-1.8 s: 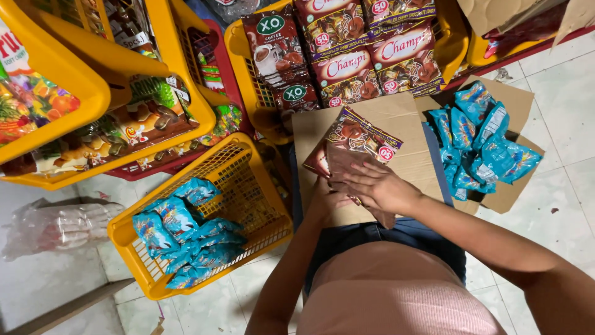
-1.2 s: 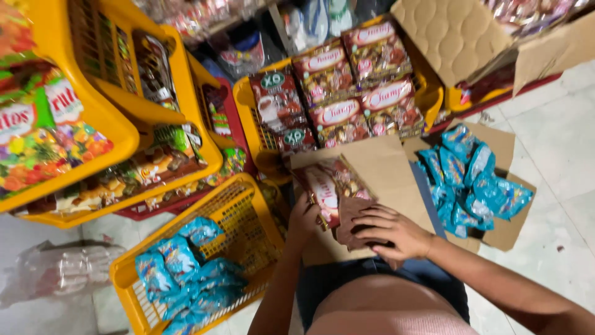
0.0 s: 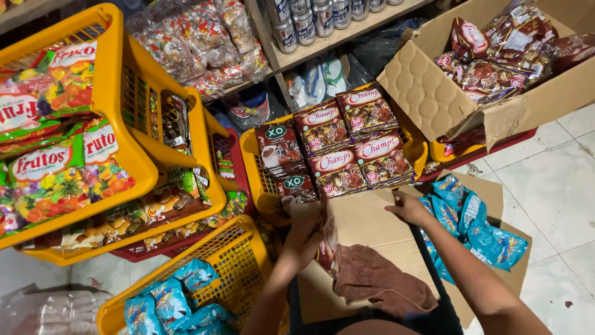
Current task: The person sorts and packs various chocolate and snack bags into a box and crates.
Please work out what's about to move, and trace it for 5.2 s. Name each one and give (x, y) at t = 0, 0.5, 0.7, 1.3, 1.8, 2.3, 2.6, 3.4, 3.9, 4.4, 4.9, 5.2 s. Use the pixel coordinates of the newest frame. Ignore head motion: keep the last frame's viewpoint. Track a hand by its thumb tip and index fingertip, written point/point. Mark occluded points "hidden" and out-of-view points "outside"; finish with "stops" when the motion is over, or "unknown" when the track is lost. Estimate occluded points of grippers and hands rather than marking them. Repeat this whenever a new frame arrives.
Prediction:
brown Champi candy bag: (326, 237) (348, 244) (363, 263) (363, 233) (360, 243) (358, 242) (359, 246) (358, 248) (359, 250) (359, 249) stops
left hand: (319, 235)/(320, 212) (335, 240)/(348, 215) (343, 252)/(363, 224) (313, 236)/(340, 227) (343, 262)/(344, 244) (347, 270)/(340, 250) (347, 274)/(340, 251) (331, 253)/(348, 249) (346, 267)/(343, 251) (347, 264)/(339, 244) (345, 265)/(340, 245) (343, 267)/(341, 250)
right hand: (386, 208)/(394, 193) (380, 231)/(366, 195) (389, 262)/(364, 245) (391, 232)/(377, 226) (378, 241)/(372, 229) (377, 241)/(370, 226) (377, 243)/(370, 228) (375, 243)/(376, 231) (375, 245)/(372, 236) (374, 242)/(370, 234) (374, 245)/(367, 238) (376, 247)/(369, 235)

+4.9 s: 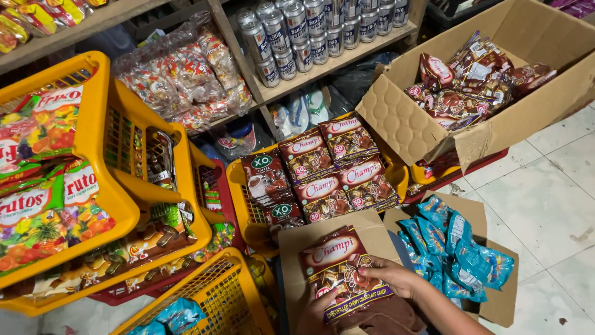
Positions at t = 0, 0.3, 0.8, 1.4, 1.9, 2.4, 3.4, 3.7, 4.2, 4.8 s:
brown Champi candy bag: (343, 274) (343, 271) (343, 270) (348, 265) (333, 216) (325, 195) (306, 160) (305, 167) (305, 162) (304, 158)
left hand: (333, 292)/(327, 271) (331, 294)/(329, 276) (346, 306)/(343, 283) (336, 289)/(333, 273) (322, 237)/(317, 217) (320, 213)/(312, 198) (301, 184)/(278, 167) (300, 182)/(284, 166) (320, 183)/(304, 162) (433, 149)/(425, 119)
right hand: (361, 269)/(354, 262) (362, 271)/(356, 258) (365, 273)/(360, 260) (367, 267)/(361, 262) (352, 222)/(354, 218) (338, 200)/(341, 190) (322, 166)/(330, 143) (317, 178)/(314, 157) (320, 191)/(310, 162) (449, 131)/(467, 117)

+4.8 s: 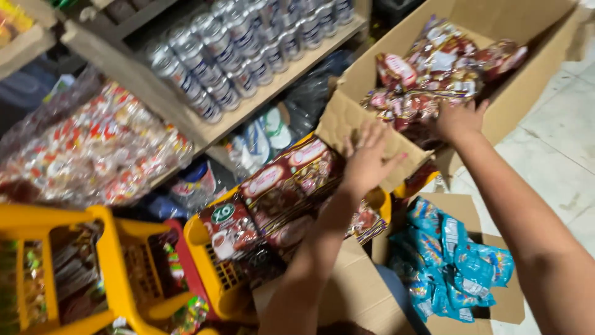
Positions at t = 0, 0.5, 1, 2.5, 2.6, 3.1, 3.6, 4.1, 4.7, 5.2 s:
brown Champi candy bag: (418, 116) (422, 111) (414, 82) (337, 268) (335, 269) (316, 266) (317, 263) (347, 261) (348, 283) (345, 296)
left hand: (404, 156)/(388, 122) (429, 147)/(414, 116) (381, 125)/(356, 108) (323, 294)/(328, 277) (316, 296)/(325, 277) (319, 302)/(317, 278) (321, 299)/(317, 283) (327, 294)/(338, 289) (308, 322)/(322, 302) (307, 308)/(305, 288)
right hand: (419, 124)/(436, 103) (423, 128)/(426, 124) (428, 77)/(426, 66) (363, 251)/(352, 240) (372, 252)/(361, 253) (362, 286)/(368, 281) (365, 272)/(367, 269) (379, 263)/(366, 249) (374, 260)/(359, 248) (373, 278)/(368, 259)

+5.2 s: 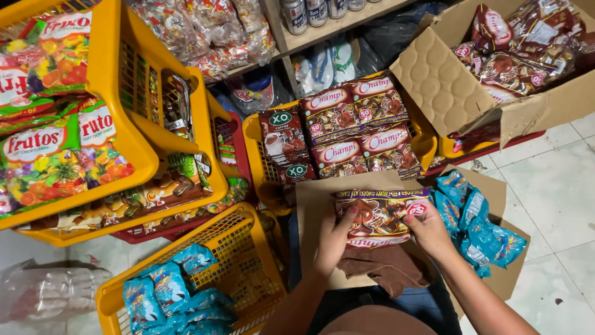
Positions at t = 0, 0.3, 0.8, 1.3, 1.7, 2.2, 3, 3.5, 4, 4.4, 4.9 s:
brown Champi candy bag: (379, 217) (383, 220) (394, 225) (389, 234) (369, 235) (372, 225) (375, 223) (381, 226) (372, 216) (372, 218) (377, 217)
left hand: (352, 207)/(352, 194) (353, 216)/(358, 212) (367, 226)/(367, 211) (360, 230)/(369, 223) (344, 208)/(345, 204) (356, 229)/(356, 213) (361, 250)/(354, 227) (362, 250)/(362, 237) (349, 216)/(357, 209) (352, 217)/(352, 200) (352, 220)/(355, 201)
right hand: (406, 214)/(404, 200) (404, 222)/(411, 187) (416, 220)/(412, 210) (418, 217)/(408, 215) (390, 231)/(382, 213) (399, 209)/(386, 207) (392, 228)/(385, 214) (404, 224)/(400, 214) (398, 199)/(393, 186) (399, 194)/(398, 191) (397, 210)/(394, 196)

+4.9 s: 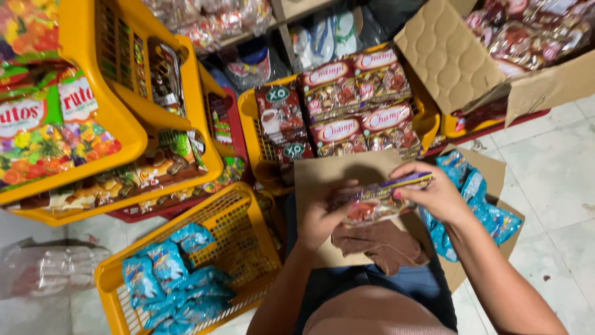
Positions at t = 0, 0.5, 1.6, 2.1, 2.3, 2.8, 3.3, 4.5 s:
brown Champi candy bag: (377, 201) (393, 210) (311, 188) (328, 196) (324, 196) (325, 196) (324, 195) (367, 220)
brown cloth: (381, 245) (381, 245) (377, 231) (379, 245) (381, 241) (403, 218) (409, 206) (450, 217)
left hand: (351, 204)/(355, 184) (391, 228)/(381, 201) (289, 199)/(298, 192) (308, 201)/(319, 198) (303, 203)/(309, 199) (304, 201)/(312, 196) (304, 203)/(311, 196) (340, 216)/(357, 215)
right hand: (397, 194)/(394, 179) (393, 217)/(396, 202) (352, 271)/(339, 238) (362, 268)/(357, 237) (365, 265)/(360, 241) (398, 213)/(416, 193) (403, 190)/(430, 178) (425, 189)/(426, 172)

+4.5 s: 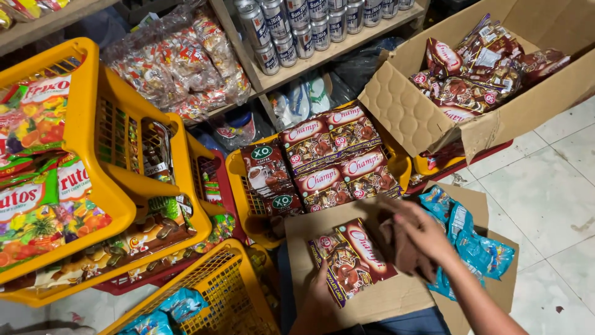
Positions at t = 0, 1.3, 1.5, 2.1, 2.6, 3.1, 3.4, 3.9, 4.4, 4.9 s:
brown Champi candy bag: (351, 261) (345, 261) (353, 254) (342, 252) (348, 246) (347, 250) (345, 251) (346, 248) (346, 255) (340, 251)
brown cloth: (406, 247) (348, 241) (328, 253) (355, 232) (321, 248) (334, 242) (339, 240) (316, 250) (340, 249) (353, 231)
left hand: (323, 260)/(341, 256) (333, 273)/(337, 261) (332, 282)/(337, 262) (331, 281)/(339, 255) (329, 277)/(328, 267) (332, 278)/(334, 260) (330, 284)/(334, 263) (330, 281)/(333, 261) (332, 287)/(335, 265) (329, 284)/(338, 255)
right hand: (396, 222)/(394, 206) (339, 250)/(339, 238) (329, 267)/(325, 253) (350, 233)/(348, 225) (319, 257)/(314, 246) (325, 256)/(327, 236) (329, 249)/(327, 236) (320, 262)/(315, 248) (339, 263)/(338, 245) (350, 239)/(347, 228)

